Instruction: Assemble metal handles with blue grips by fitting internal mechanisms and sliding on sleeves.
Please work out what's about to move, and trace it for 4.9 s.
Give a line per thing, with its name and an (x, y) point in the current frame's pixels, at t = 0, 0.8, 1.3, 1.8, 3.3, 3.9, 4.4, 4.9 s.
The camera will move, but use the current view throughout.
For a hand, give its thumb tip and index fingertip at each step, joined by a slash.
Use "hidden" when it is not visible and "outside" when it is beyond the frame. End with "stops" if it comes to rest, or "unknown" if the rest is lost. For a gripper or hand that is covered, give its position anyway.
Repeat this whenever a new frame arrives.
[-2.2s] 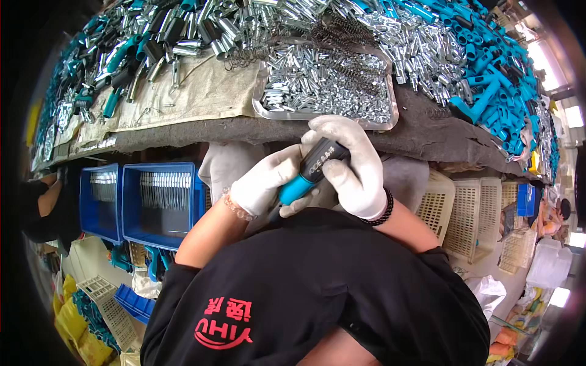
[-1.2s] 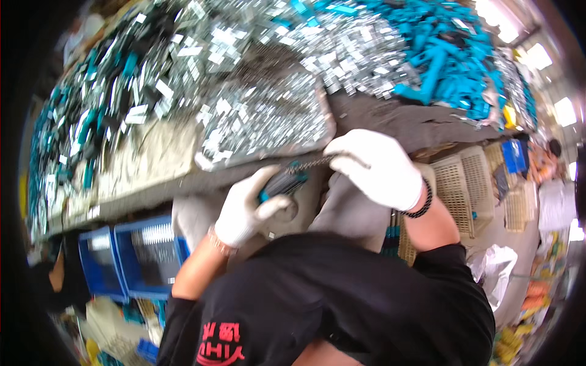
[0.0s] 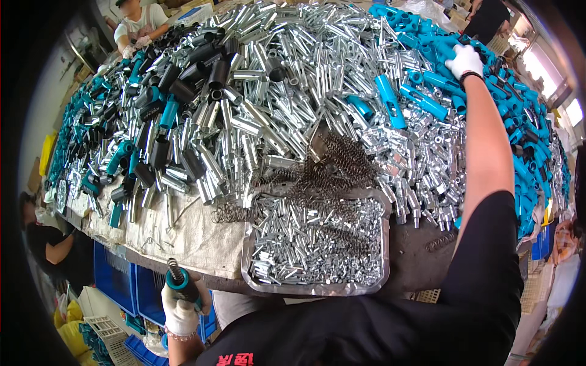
black and teal tool barrel: (184, 286) (273, 344) (287, 363) (292, 343) (284, 334) (281, 325) (235, 316) (257, 338)
dark coil spring: (174, 270) (306, 340) hidden hidden hidden hidden hidden hidden
teal pistol-grip handle: (455, 51) (340, 353) (341, 355) (372, 336) (346, 313) (315, 278) (177, 331) (192, 348)
left hand: (186, 305)/(197, 272) (279, 362)/(273, 329) outside/(293, 361) (302, 361)/(299, 332) (301, 354)/(306, 325) (291, 347)/(291, 323) (244, 316)/(252, 298) (270, 347)/(283, 323)
right hand: (458, 56)/(463, 48) (343, 363)/(336, 349) outside (360, 363)/(355, 325) (399, 354)/(389, 327) (439, 241)/(428, 217) (385, 268)/(382, 244) (320, 346)/(319, 327)

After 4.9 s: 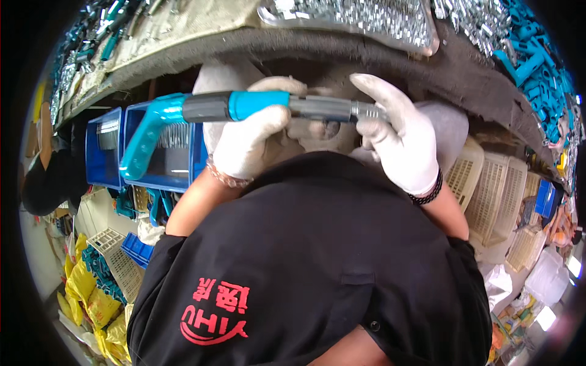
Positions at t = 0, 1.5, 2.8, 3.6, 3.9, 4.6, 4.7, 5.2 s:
black and teal tool barrel: (256, 105) (268, 118) (300, 111) (355, 117) (348, 111) (350, 115) stops
teal pistol-grip handle: (148, 128) (165, 138) (176, 112) (391, 126) (383, 122) hidden hidden hidden
short metal nozzle: (368, 112) (364, 122) hidden (326, 119) (323, 116) hidden hidden hidden
left hand: (277, 109)/(300, 88) (295, 120)/(303, 98) (329, 126)/(332, 112) (332, 76)/(319, 72) (333, 78)/(323, 74) (338, 126)/(335, 123) (337, 128)/(334, 126) (334, 127)/(351, 112)
right hand: (358, 124)/(356, 90) (367, 118)/(361, 113) (361, 106)/(357, 119) (373, 112)/(377, 113) (362, 113)/(367, 107) (344, 131)/(347, 132) (343, 130)/(345, 132) (375, 139)/(381, 136)

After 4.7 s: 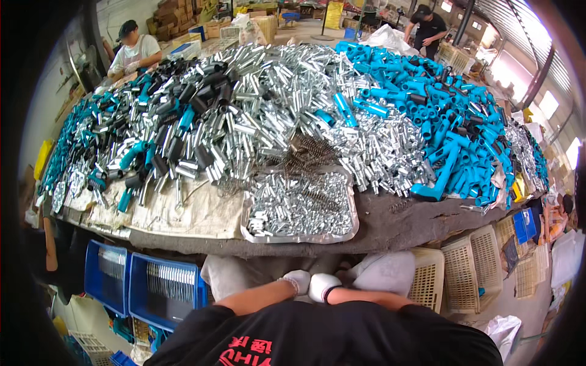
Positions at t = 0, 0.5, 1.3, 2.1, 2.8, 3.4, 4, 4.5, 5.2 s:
black and teal tool barrel: (315, 278) (316, 280) (416, 292) hidden hidden hidden hidden hidden hidden
teal pistol-grip handle: hidden hidden (434, 295) (390, 283) (402, 266) hidden hidden hidden hidden
left hand: (309, 286)/(306, 284) (304, 288)/(316, 274) (274, 280)/(273, 261) (262, 284)/(259, 270) (275, 300)/(275, 293) (279, 318)/(276, 313) (268, 312)/(266, 301) (219, 363)/(216, 356) (293, 352)/(300, 340)
right hand: (313, 287)/(316, 288) (334, 293)/(339, 288) (432, 305)/(438, 294) (389, 282)/(393, 279) (397, 271)/(402, 269) (345, 321)/(345, 318) (328, 308)/(331, 302) (375, 359)/(376, 354) (329, 352)/(325, 345)

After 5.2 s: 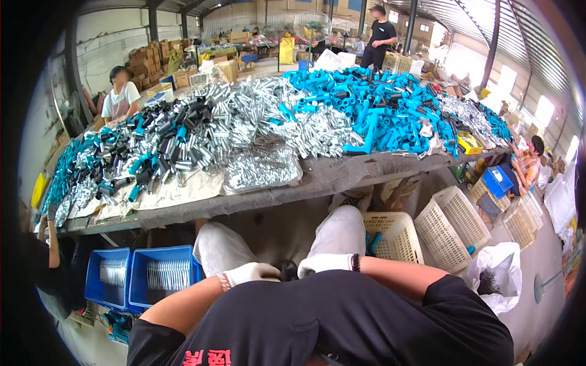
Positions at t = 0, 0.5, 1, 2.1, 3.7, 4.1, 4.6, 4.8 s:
left hand: (274, 285)/(280, 277) (280, 288)/(285, 290) (267, 288)/(268, 288) (222, 322)/(229, 326) (221, 330)/(223, 324) (253, 276)/(254, 271) (261, 256)/(260, 255) (257, 249)/(257, 249)
right hand: (306, 280)/(303, 278) (329, 277)/(321, 275) (297, 267)/(290, 259) (291, 281)/(288, 271) (378, 284)/(366, 291) (360, 274)/(348, 282) (317, 264)/(318, 263) (318, 237)/(319, 236)

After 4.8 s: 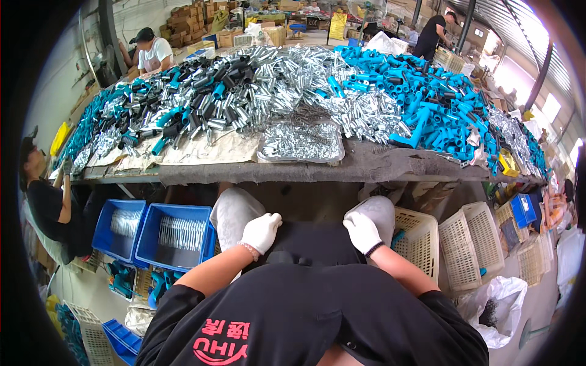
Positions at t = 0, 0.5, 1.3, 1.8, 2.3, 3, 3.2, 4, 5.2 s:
slotted metal sleeve: hidden hidden hidden (224, 92) (222, 178) (273, 186) (284, 208) (262, 193) hidden
slim metal insert: hidden hidden hidden hidden hidden (292, 179) (308, 203) hidden hidden
left hand: (278, 225)/(278, 225) (282, 245)/(279, 243) (240, 113)/(236, 112) (219, 83)/(225, 84) (220, 168)/(229, 172) (261, 199)/(258, 184) (274, 216)/(274, 200) (252, 203)/(252, 203) (204, 239)/(203, 240)
right hand: (343, 224)/(344, 223) (353, 244)/(357, 239) (299, 130)/(298, 128) (285, 89)/(293, 91) (283, 92)/(291, 92) (303, 175)/(301, 171) (313, 205)/(313, 200) (293, 135)/(286, 122) (274, 203)/(269, 197)

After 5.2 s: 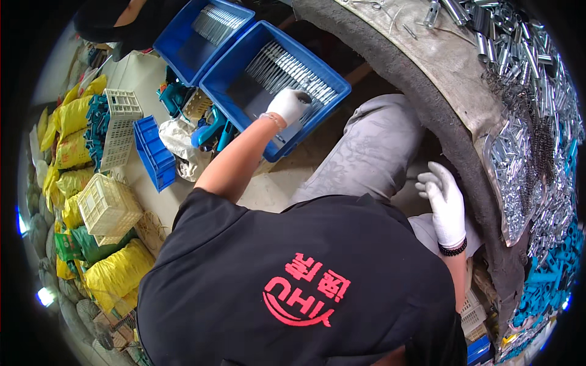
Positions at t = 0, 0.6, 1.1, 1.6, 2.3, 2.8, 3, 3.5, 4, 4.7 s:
slotted metal sleeve: hidden hidden (442, 190) (447, 234) (443, 233) (456, 236) (460, 235) (462, 233) (445, 227) (455, 220)
long metal pin with thick head: (295, 103) (349, 114) (439, 218) (459, 243) (453, 241) (464, 243) (467, 242) (475, 242) (459, 235) (469, 226)
left hand: (309, 104)/(308, 102) (336, 123)/(332, 118) (419, 202)/(437, 190) (433, 229)/(440, 220) (427, 232)/(434, 219) (437, 236)/(445, 223) (443, 232)/(452, 222) (444, 233)/(453, 220) (430, 229)/(437, 217) (442, 220)/(443, 206)
right hand: (430, 185)/(431, 164) (416, 188)/(421, 164) (444, 225)/(449, 216) (462, 244)/(465, 245) (462, 241)/(459, 234) (470, 245)/(471, 244) (470, 245)/(474, 244) (481, 244)/(479, 236) (461, 235)/(462, 227) (497, 229)/(498, 217)

